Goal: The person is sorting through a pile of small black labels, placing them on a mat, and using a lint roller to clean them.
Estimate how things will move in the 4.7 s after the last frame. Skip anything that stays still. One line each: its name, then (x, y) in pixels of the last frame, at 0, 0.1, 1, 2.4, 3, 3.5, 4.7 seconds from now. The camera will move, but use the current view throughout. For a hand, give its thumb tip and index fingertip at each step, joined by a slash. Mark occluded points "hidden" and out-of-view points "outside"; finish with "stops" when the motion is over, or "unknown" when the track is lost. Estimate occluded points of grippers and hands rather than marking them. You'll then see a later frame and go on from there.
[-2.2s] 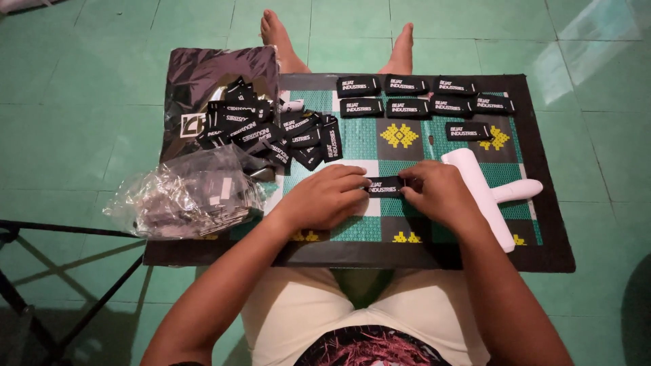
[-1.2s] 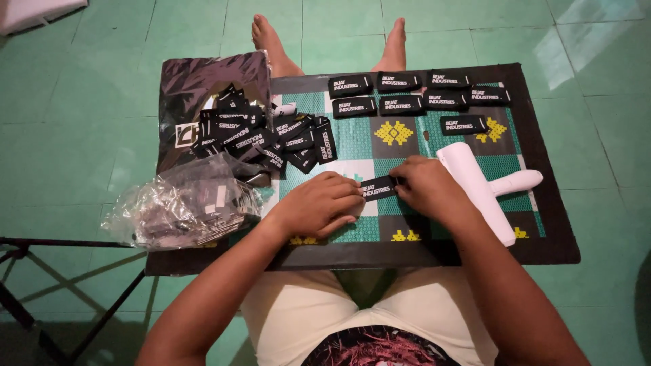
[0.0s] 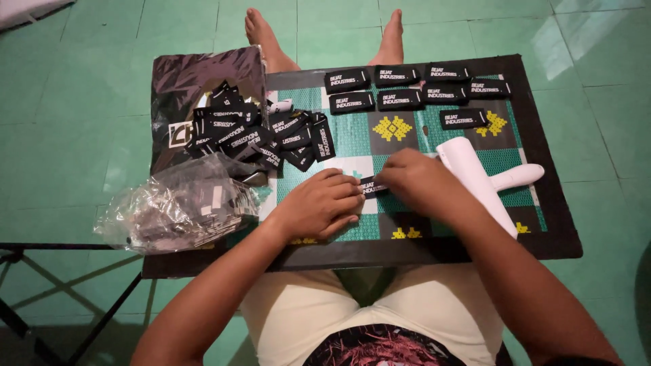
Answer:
left hand: (362, 219)/(360, 204) (361, 219)/(358, 205) (356, 204)/(354, 180) (348, 184)/(350, 176) stops
right hand: (386, 184)/(381, 181) (378, 191)/(376, 186) (391, 197)/(393, 178) (381, 182)/(377, 169) stops

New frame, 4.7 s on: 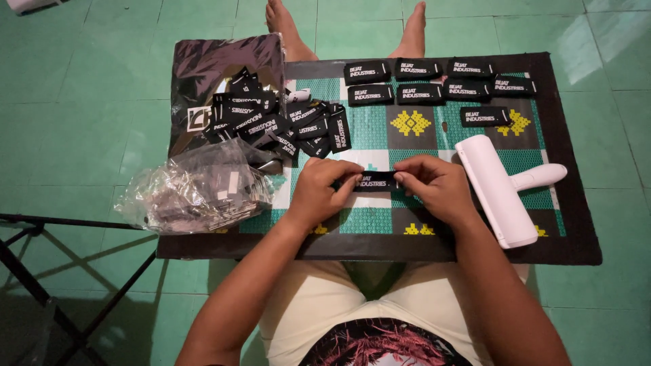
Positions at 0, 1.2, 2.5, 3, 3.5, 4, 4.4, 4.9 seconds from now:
white lint roller: (501, 188) (501, 188) (501, 188) (501, 188) (501, 188) (497, 191) (494, 193) (406, 202)
left hand: (360, 177)/(363, 170) (358, 202)/(355, 199) (359, 210)/(357, 204) (361, 208)/(355, 202) (353, 215)/(353, 207) (347, 223)/(354, 205) stops
right hand: (399, 175)/(396, 165) (396, 179)/(391, 172) (375, 188)/(373, 187) (390, 188)/(389, 179) (399, 192)/(394, 179) (494, 183)/(500, 144) (486, 190)/(488, 145) (388, 194)/(392, 162)

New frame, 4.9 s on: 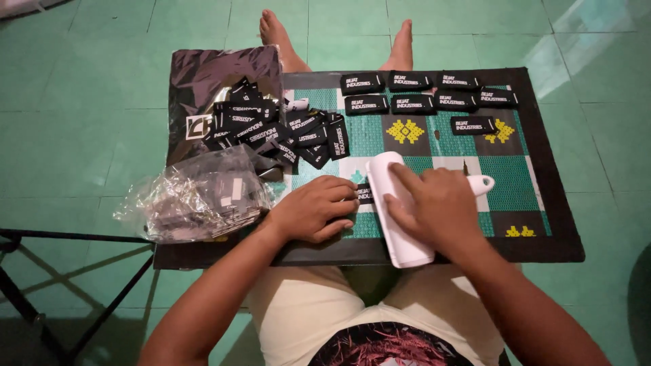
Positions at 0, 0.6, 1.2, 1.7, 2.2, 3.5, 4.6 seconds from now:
white lint roller: (406, 205) (393, 206) (406, 207) (408, 207) (409, 208) (417, 209) (391, 206)
right hand: (388, 198)/(391, 167) (371, 198)/(374, 175) (383, 199)/(388, 174) (387, 201)/(392, 176) (389, 200)/(394, 175) (398, 200)/(402, 176) (373, 196)/(378, 168)

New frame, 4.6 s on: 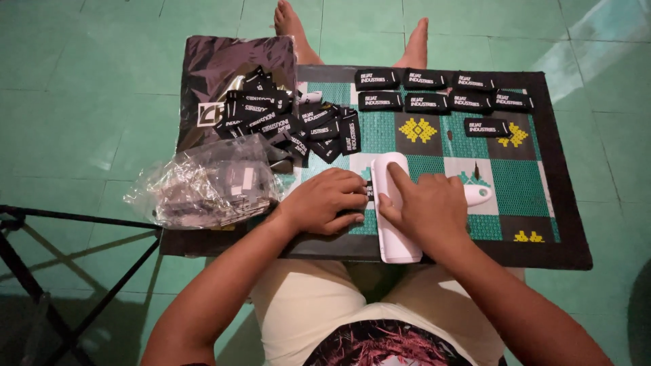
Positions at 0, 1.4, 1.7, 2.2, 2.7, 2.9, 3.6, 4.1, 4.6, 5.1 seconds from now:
black label with white lettering: (370, 190) (380, 190) (386, 189) (376, 190) stops
white lint roller: (401, 204) (423, 204) (450, 194) (460, 190) (456, 202) (455, 202) (466, 197) (412, 197) (403, 197) (405, 196)
left hand: (365, 217)/(366, 205) (365, 220)/(361, 204) (363, 218)/(362, 201) (399, 190)/(397, 148) (411, 191)/(407, 169) (410, 187)/(405, 170) (412, 197)/(385, 145) (364, 214)/(369, 199) (364, 217)/(368, 202) (368, 220)/(364, 208)
right hand: (383, 193)/(390, 166) (424, 180)/(415, 161) (454, 164)/(434, 149) (461, 163)/(428, 167) (445, 169)/(415, 199) (450, 165)/(424, 209) (517, 164)/(446, 183) (398, 213)/(411, 156) (381, 214)/(387, 157) (382, 216)/(381, 159)

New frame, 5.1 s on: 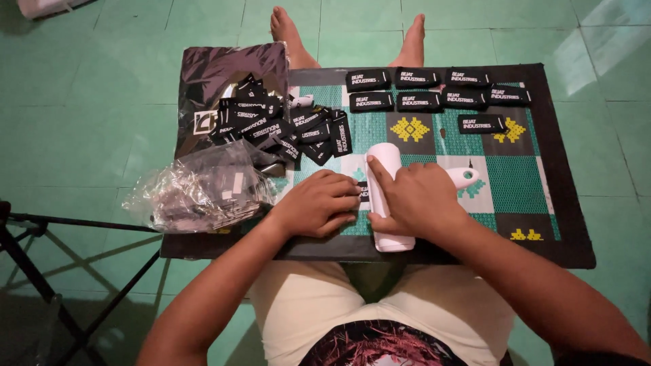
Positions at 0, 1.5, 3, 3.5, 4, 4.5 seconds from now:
black label with white lettering: (364, 191) (364, 192) (362, 191) (371, 191) (379, 190) (363, 190)
white lint roller: (395, 194) (396, 199) (393, 201) (409, 200) (434, 202) (394, 198)
right hand: (372, 215)/(370, 158) (373, 222)/(373, 161) (370, 222)/(370, 163) (386, 221)/(385, 163) (412, 221)/(415, 163) (372, 218)/(371, 159)

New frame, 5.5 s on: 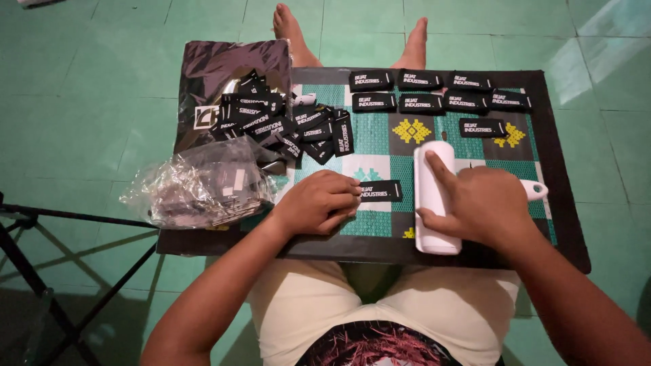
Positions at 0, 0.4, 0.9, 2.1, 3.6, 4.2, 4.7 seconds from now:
black label with white lettering: (379, 190) (363, 190) (374, 191) (366, 192) (368, 192) (379, 192) (361, 192)
white lint roller: (442, 196) (394, 199) (412, 200) (400, 202) (402, 202) (432, 194) (393, 200)
left hand: (357, 211)/(351, 208) (356, 210)/(356, 204) (356, 211)/(358, 204) (356, 211)/(352, 208) (345, 240)/(359, 207) stops
right hand: (418, 215)/(427, 154) (373, 218)/(376, 158) (389, 220)/(394, 163) (377, 224)/(378, 163) (381, 221)/(383, 162) (413, 210)/(417, 153) (371, 220)/(369, 163)

